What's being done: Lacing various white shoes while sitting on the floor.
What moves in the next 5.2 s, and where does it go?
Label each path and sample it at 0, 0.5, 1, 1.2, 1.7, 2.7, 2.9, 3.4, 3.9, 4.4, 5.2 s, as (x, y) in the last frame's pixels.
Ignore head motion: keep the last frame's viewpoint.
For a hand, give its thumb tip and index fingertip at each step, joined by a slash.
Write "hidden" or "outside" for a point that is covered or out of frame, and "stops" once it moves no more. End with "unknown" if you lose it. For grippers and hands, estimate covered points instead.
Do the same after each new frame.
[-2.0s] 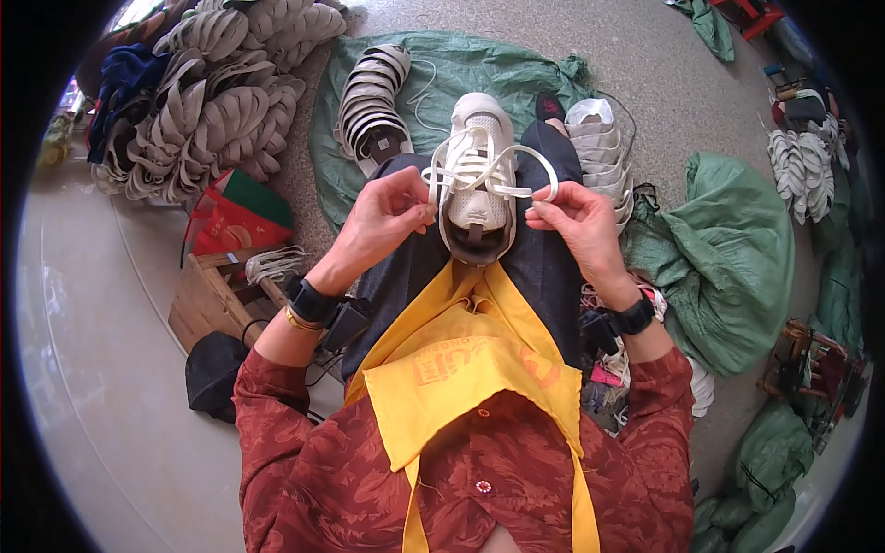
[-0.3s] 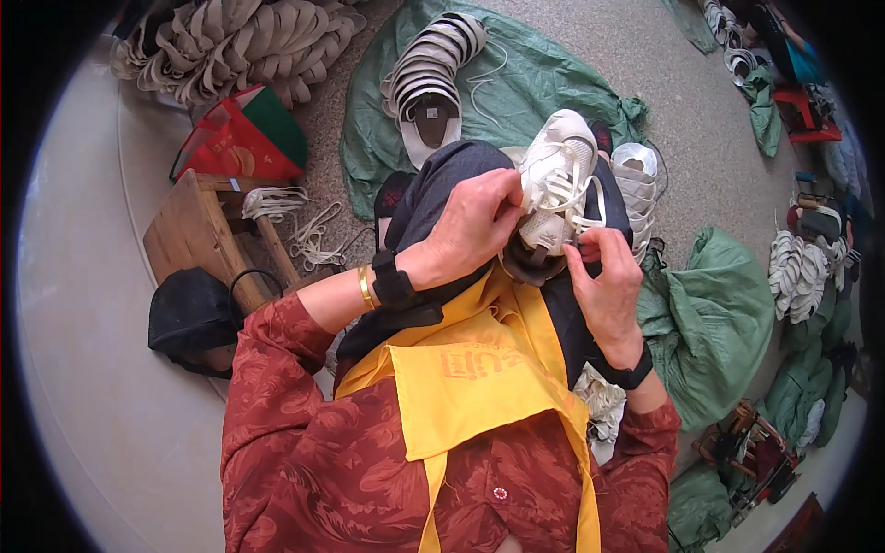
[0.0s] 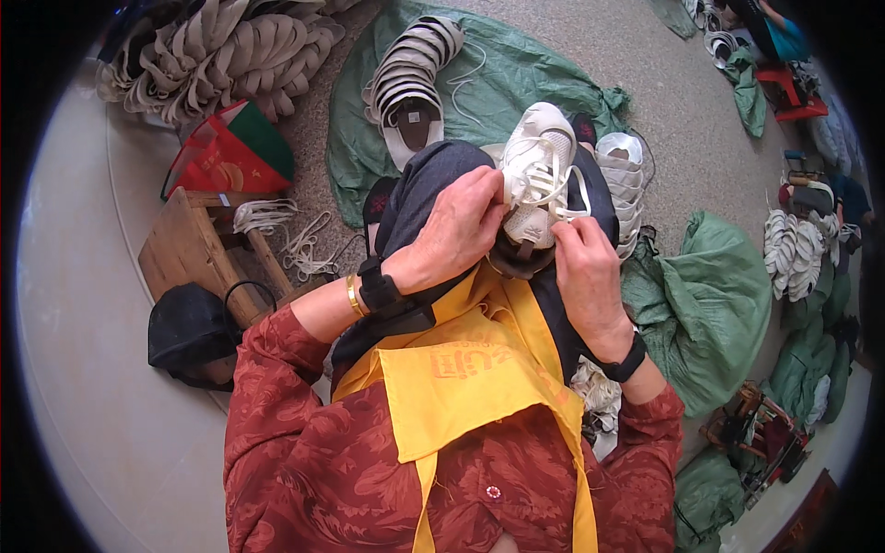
stack of laced white shoe uppers: (534, 182) (536, 176) (537, 172) (536, 174) (535, 183) (537, 183) (538, 184) (535, 180) (530, 191) (512, 176) (538, 190)
white shoelace: (545, 180) (541, 191) (538, 177) (535, 184) (537, 193) (536, 200) (536, 200) (527, 194) (498, 171) (470, 155) (503, 129)
left hand: (502, 201)/(497, 194) (500, 213)/(497, 198) (497, 208)/(496, 197) (497, 213)/(493, 201) (509, 200)/(494, 197) (505, 208)/(501, 214) (505, 196)/(496, 208) (496, 267)/(496, 251) (490, 269)/(502, 248) (466, 248)/(471, 223) (509, 215)/(508, 179)
right hand: (568, 244)/(562, 232) (502, 285)/(503, 277) (515, 215)/(522, 210) (531, 236)/(536, 232) (573, 253)/(578, 243) (562, 248)/(569, 238) (561, 245)/(574, 229) (557, 232)/(569, 224) (585, 228)/(595, 216) (539, 263)/(535, 236) (573, 247)/(577, 233)

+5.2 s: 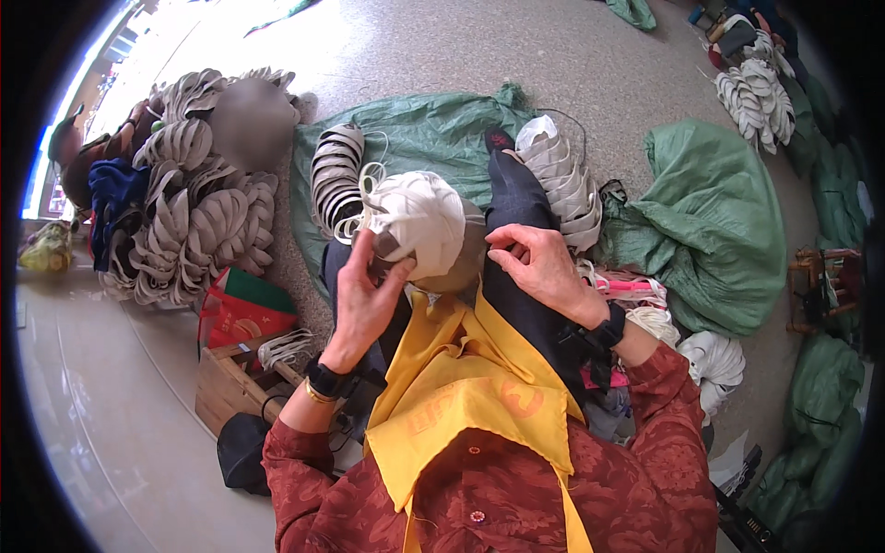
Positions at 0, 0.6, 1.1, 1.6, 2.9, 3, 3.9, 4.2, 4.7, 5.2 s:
stack of laced white shoe uppers: (422, 228) (429, 214) (453, 187) (624, 101) (529, 131) (530, 129) (532, 136) (525, 134) stops
stack of unlaced white shoe uppers: (336, 194) (336, 194) (336, 194) (336, 194) (336, 194) (336, 194) (336, 194) (336, 194) (313, 181) (305, 182)
white shoelace: (365, 205) (362, 160) (342, 167) (519, 87) hidden hidden hidden hidden hidden hidden
left hand: (409, 261)/(394, 236) (417, 250)/(398, 211) (436, 277)/(419, 229) (397, 290)/(403, 278) (345, 263)/(331, 262) (345, 259)/(331, 262) (328, 238)/(320, 243) (363, 236)/(356, 245) (358, 208)/(366, 220) (353, 208)/(361, 211)
right hand: (495, 251)/(492, 238) (453, 258)/(453, 177) (487, 235)/(484, 169) (662, 138)/(661, 87) (532, 150)/(528, 149) (533, 152)/(529, 151) (534, 166)/(525, 150) (502, 158)/(489, 140) (379, 189)/(363, 173) (352, 197)/(349, 169)

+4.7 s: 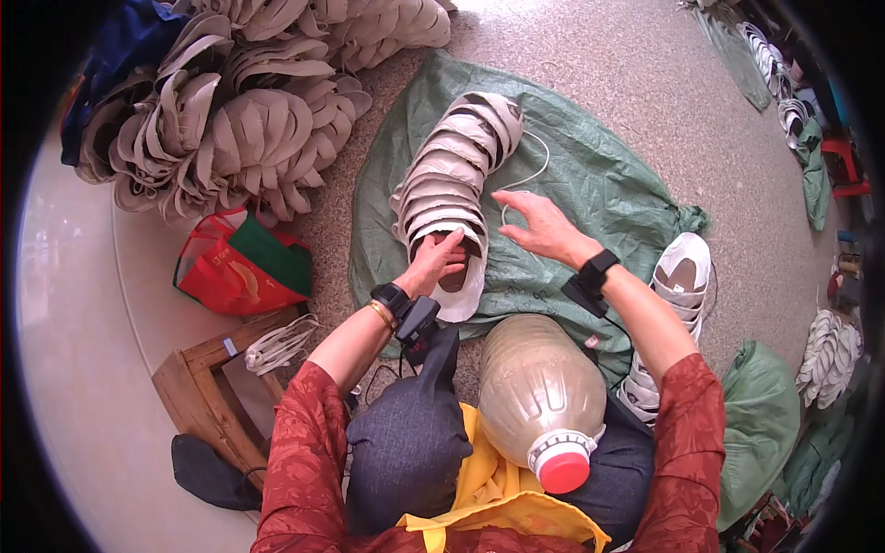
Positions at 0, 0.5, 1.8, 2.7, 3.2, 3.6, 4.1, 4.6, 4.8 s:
stack of unlaced white shoe uppers: (442, 221) (438, 216) (428, 254) (544, 284) (722, 487) (645, 533) (590, 510) (569, 507) (572, 507)
loose white shoelace: (526, 177) (526, 177) (526, 177) hidden hidden hidden hidden (653, 434) (654, 434)
left hand: (460, 227)/(456, 236) (453, 219)/(457, 222) (426, 257)/(435, 246) (520, 305)/(512, 196) (631, 398)/(707, 350) (579, 469)/(637, 437) (522, 420)/(564, 413) (533, 435)/(559, 421) (533, 426)/(557, 413)
right hand: (503, 230)/(496, 193) (459, 205)/(475, 160) (446, 235)/(459, 192) (652, 350)/(717, 232) (687, 533)/(786, 504) (630, 545)/outside (590, 543)/(616, 552) (551, 543)/(559, 537) (553, 546)/(569, 544)

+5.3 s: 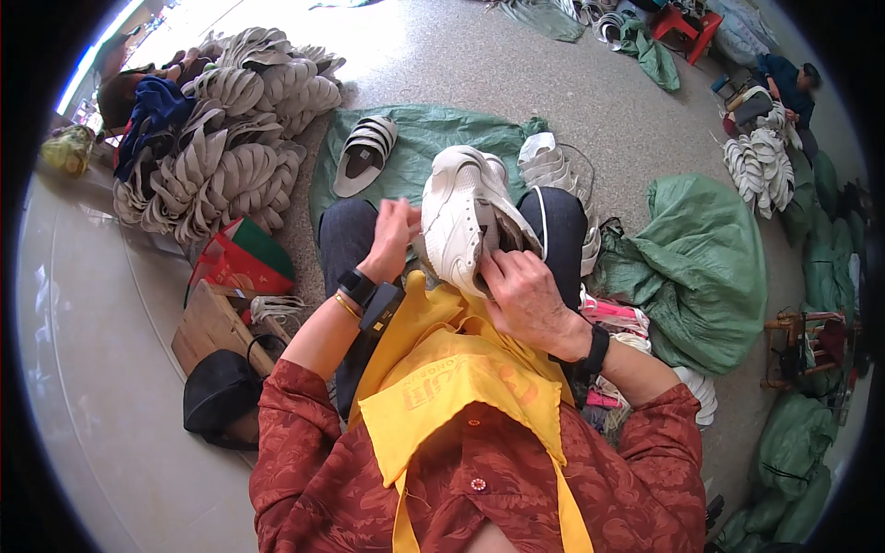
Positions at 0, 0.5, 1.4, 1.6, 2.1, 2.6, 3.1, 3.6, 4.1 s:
loose white shoelace: (542, 221) (536, 218) (517, 260) (518, 265) (507, 237) (507, 237) (573, 141) (577, 50) (479, 78)
left hand: (408, 196)/(411, 208) (461, 185)/(442, 175) (467, 178)/(463, 161) (463, 176)/(461, 161) (443, 176)/(439, 174) (474, 215)/(465, 194) (473, 216)/(470, 203) (475, 208)/(466, 196) (484, 108)/(481, 115)
right hand: (492, 295)/(486, 258) (474, 303)/(474, 252) (500, 188)/(478, 163) (494, 193)/(466, 173) (533, 228)/(509, 190) (520, 237)/(522, 230) (632, 89)/(628, 87) (593, 48)/(582, 53) (523, 35)/(518, 40)

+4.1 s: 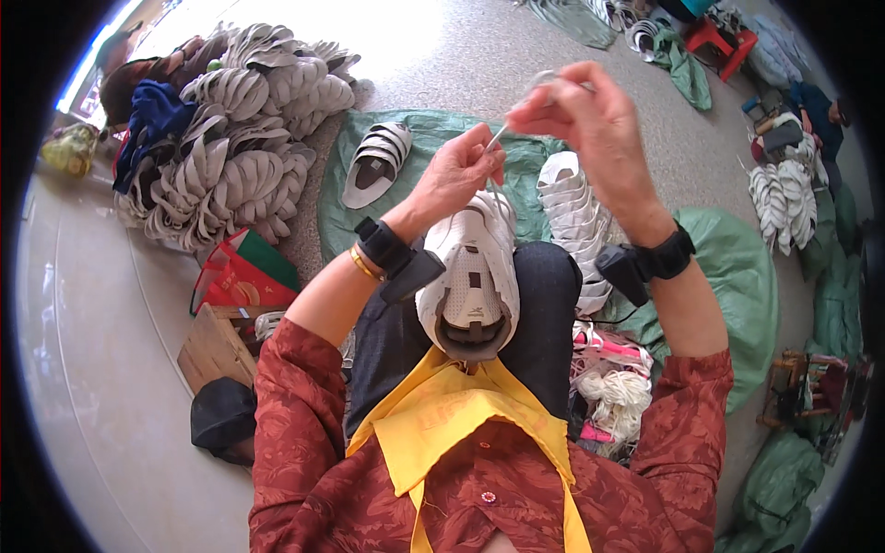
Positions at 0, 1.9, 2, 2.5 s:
loose white shoelace: (498, 135) (330, 298) stops
left hand: (503, 152)/(498, 157) (438, 305)/(442, 271) (436, 290)/(446, 252) (442, 291)/(448, 255)
right hand: (558, 78)/(551, 80) (514, 302)/(520, 288) (516, 288)/(520, 279) (512, 277)/(520, 270)

